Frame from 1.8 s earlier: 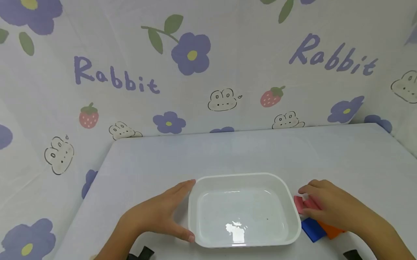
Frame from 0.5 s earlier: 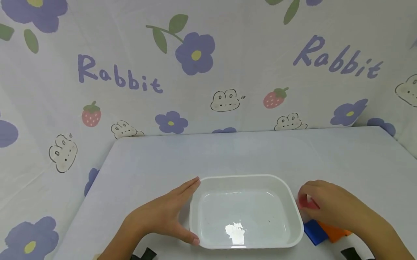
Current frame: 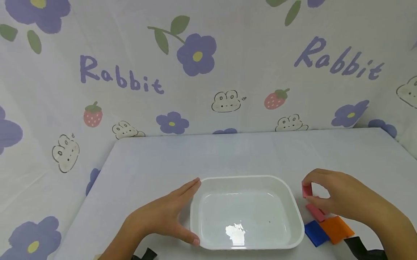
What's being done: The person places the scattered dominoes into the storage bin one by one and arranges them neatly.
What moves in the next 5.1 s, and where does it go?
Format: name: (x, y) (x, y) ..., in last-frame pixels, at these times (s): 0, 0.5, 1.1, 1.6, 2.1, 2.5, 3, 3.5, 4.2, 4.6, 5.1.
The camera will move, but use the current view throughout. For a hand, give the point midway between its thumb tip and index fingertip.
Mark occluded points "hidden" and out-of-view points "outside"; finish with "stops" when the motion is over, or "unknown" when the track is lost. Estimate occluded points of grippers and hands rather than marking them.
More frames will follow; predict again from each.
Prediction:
pink domino: (307, 191) (303, 183) (292, 180) (280, 181) (271, 182) (263, 185) (255, 186) (250, 189) (241, 194) (238, 195) (235, 198)
right hand: (298, 193) (293, 185) (284, 182) (274, 183) (266, 184) (260, 187) (253, 188) (249, 191) (242, 194) (239, 194) (235, 196)

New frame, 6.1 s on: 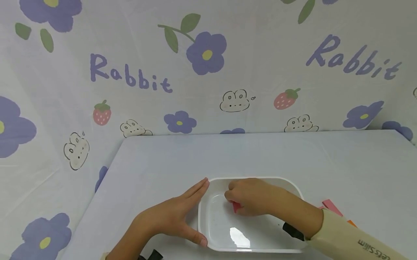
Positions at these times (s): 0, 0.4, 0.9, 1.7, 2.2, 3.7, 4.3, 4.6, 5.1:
pink domino: (237, 206) (235, 207) (231, 207) (221, 208) (218, 208) (213, 207) stops
right hand: (236, 200) (235, 200) (232, 200) (224, 200) (219, 199) (217, 203) (217, 203) (228, 198) (246, 192)

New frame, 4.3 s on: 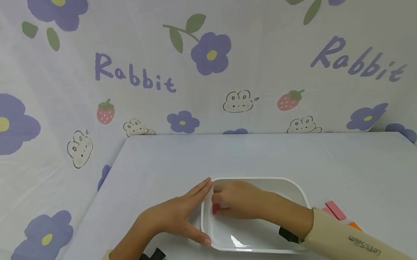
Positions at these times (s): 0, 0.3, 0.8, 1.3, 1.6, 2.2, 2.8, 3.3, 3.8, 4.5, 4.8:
right hand: (220, 203) (231, 198) (250, 193) (280, 188) (298, 189) (316, 211) (316, 213) (314, 212) (313, 213) (313, 212) (311, 210)

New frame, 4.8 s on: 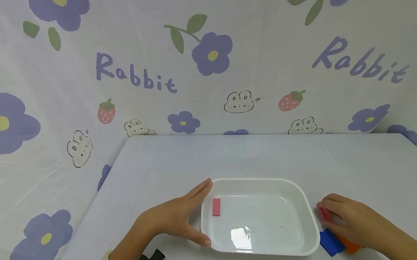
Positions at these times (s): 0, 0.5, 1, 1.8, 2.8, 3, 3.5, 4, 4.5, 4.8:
pink domino: (326, 214) (327, 211) (326, 208) (321, 203) (313, 197) (310, 195) (299, 193) (294, 192) (285, 192) (277, 192)
right hand: (312, 211) (312, 209) (311, 206) (307, 200) (300, 193) (297, 193) (288, 191) (284, 191) (277, 190) (270, 190)

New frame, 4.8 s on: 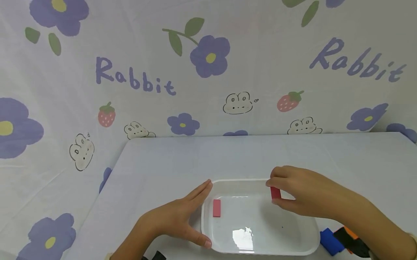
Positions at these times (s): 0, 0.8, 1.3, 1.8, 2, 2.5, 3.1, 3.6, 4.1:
pink domino: (276, 193) (259, 194) (251, 196) (245, 198) (245, 198) (238, 202) (236, 206) (235, 207) (232, 208)
right hand: (269, 190) (256, 193) (248, 195) (243, 196) (243, 195) (237, 198) (233, 202) stops

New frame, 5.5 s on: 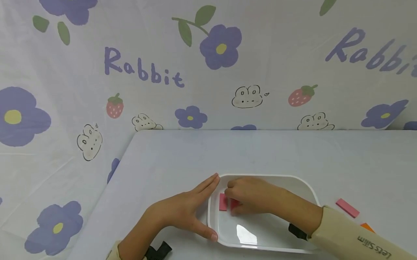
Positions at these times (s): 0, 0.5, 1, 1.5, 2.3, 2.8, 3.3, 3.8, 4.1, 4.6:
right hand: (233, 200) (232, 200) (230, 201) (230, 201) (233, 197) (252, 191) (276, 188) (303, 186) (315, 187) (326, 201)

